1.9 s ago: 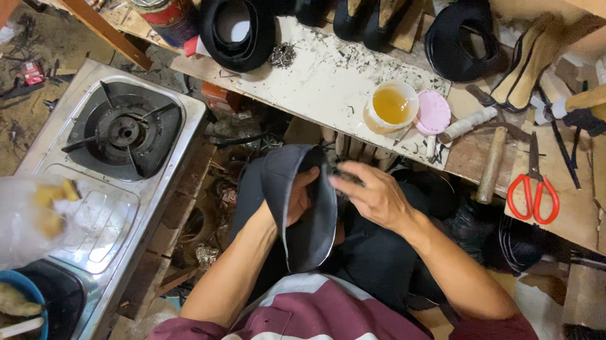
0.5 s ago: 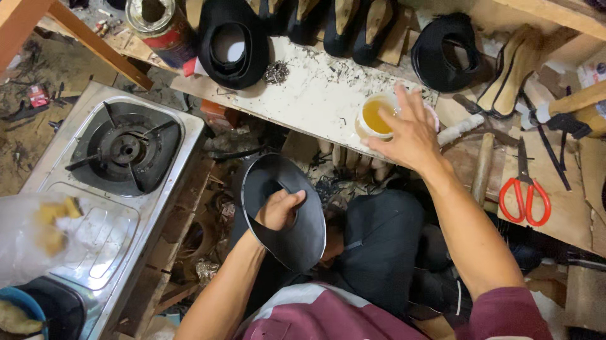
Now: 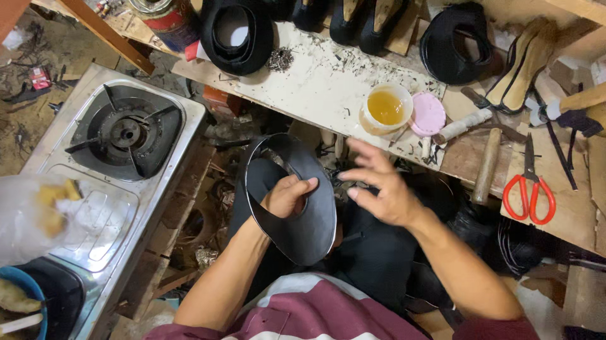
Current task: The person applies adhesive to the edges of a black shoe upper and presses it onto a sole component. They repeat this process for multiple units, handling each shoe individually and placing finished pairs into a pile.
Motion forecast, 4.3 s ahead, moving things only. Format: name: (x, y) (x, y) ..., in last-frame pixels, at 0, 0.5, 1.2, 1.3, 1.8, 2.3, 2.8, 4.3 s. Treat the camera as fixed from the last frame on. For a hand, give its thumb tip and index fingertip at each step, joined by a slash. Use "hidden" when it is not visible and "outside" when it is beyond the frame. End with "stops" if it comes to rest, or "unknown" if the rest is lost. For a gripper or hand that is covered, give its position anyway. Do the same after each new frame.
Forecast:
black shoe upper: (295, 203) (296, 205) (282, 209) (279, 206) (274, 203) (264, 200) (273, 200) (303, 213)
left hand: (314, 180)/(324, 191) (314, 178)/(318, 193) (312, 198)/(311, 214) (307, 194)/(311, 208) (296, 179)/(306, 199) (298, 181)/(310, 191) (311, 184)/(322, 192) (318, 187)/(329, 178)
right hand: (356, 195)/(344, 180) (346, 200)/(334, 188) (338, 207)/(327, 193) (340, 213)/(324, 203) (333, 214)/(334, 186) (375, 134)/(385, 131) (349, 195)/(336, 182) (346, 188)/(333, 170)

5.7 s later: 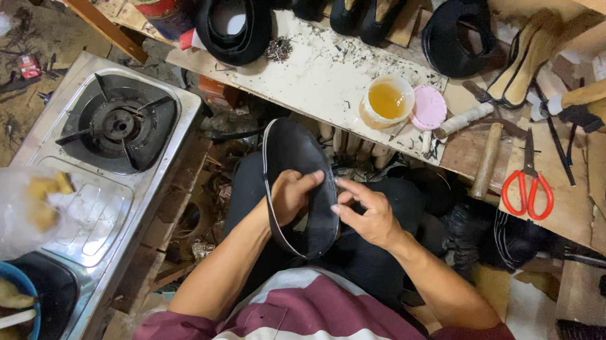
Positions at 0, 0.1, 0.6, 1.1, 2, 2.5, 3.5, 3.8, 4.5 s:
black shoe upper: (301, 187) (299, 184) (297, 176) (300, 173) (275, 176) (421, 261) outside outside outside
left hand: (319, 179)/(317, 192) (322, 185)/(319, 196) (319, 184)/(328, 183) (320, 185)/(327, 188) (310, 179)/(303, 190) (312, 231)/(320, 221) (276, 180)/(269, 168) (279, 181)/(271, 172) (284, 185)/(277, 175)
right hand: (337, 209)/(339, 180) (339, 206)/(340, 180) (344, 209)/(331, 192) (344, 214)/(330, 204) (320, 249)/(345, 210) (412, 304)/(473, 295) outside outside outside

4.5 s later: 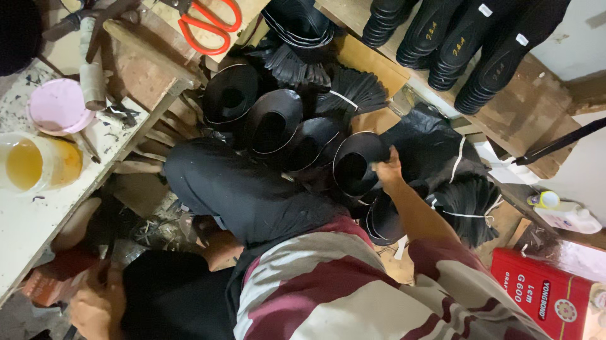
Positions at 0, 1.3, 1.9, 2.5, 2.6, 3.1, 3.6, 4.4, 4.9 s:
black shoe upper: outside outside outside (140, 278) (157, 263) (182, 237) (171, 262) (172, 264) (148, 266)
left hand: (117, 252)/(108, 255) (52, 246)/(43, 241) outside (78, 238)/(66, 236) (96, 232)/(88, 228) (123, 221)/(118, 218) (139, 215)/(140, 238) (140, 246)/(122, 237) (115, 259)/(85, 246)
right hand: (368, 158)/(388, 129) (240, 98)/(228, 71) (170, 153)/(150, 122) (138, 193)/(116, 175) (126, 196)/(103, 178) (137, 188)/(112, 169) (143, 198)/(120, 184) (108, 210)/(88, 193) outside

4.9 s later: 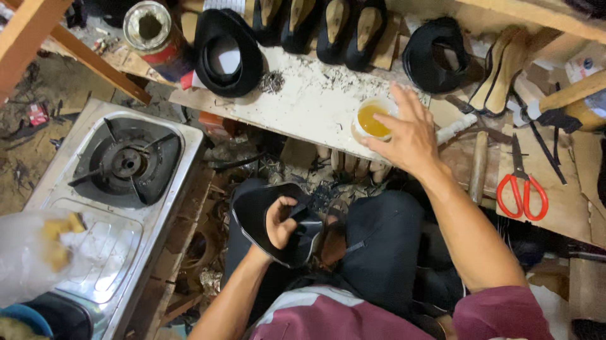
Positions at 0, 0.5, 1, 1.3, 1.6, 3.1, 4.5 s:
black shoe upper: (275, 225) (293, 196) (295, 200) (309, 204) (304, 196) (307, 215) (312, 201)
left hand: (297, 218)/(302, 196) (312, 207)/(321, 184) (314, 210)/(324, 187) (315, 214)/(323, 193) (312, 212)/(322, 190) (318, 198)/(322, 171) (307, 191)/(299, 162)
right hand: (360, 144)/(372, 121) (349, 215)/(323, 202) (351, 210)/(327, 200) (357, 221)/(329, 211) (356, 218)/(329, 210) (344, 220)/(326, 200) (345, 209)/(344, 185)

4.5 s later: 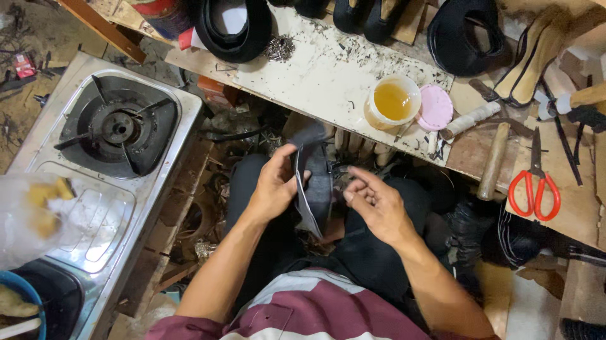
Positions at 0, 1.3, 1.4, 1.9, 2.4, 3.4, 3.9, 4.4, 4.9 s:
black shoe upper: (313, 184) (299, 199) (301, 209) (289, 219) (297, 220) (313, 198) (317, 215) (304, 192) (285, 207)
left hand: (310, 174)/(304, 143) (307, 189)/(303, 173) (308, 185)/(307, 177) (310, 175)/(319, 173) (308, 171)/(323, 172) (323, 178)/(328, 183) (322, 182)/(329, 188) (311, 180)/(316, 172) (302, 171)/(312, 168)
right hand: (349, 196)/(350, 170) (363, 136)/(382, 111) (369, 121)/(391, 94) (356, 181)/(355, 165) (349, 191)/(340, 177) (351, 201)/(330, 192) (359, 186)/(342, 177) (383, 153)/(375, 135) (347, 184)/(342, 160)

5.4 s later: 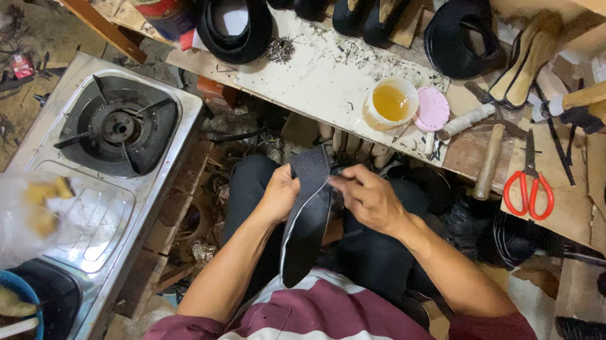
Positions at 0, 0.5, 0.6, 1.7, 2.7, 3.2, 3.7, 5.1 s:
black shoe upper: (307, 215) (270, 221) (268, 218) (293, 182) (303, 210) (308, 203) (295, 204) (297, 199)
left hand: (314, 171)/(319, 166) (290, 171)/(299, 178) (292, 169)/(297, 178) (273, 148)/(283, 142) (306, 158)/(307, 161) (312, 165)/(320, 168) (307, 168)/(315, 171) (319, 175)/(310, 196)
right hand: (349, 192)/(334, 181) (372, 131)/(389, 103) (378, 126)/(391, 112) (383, 142)/(385, 125) (350, 188)/(332, 175) (346, 169)/(345, 145) (382, 132)/(390, 131) (349, 188)/(346, 161)

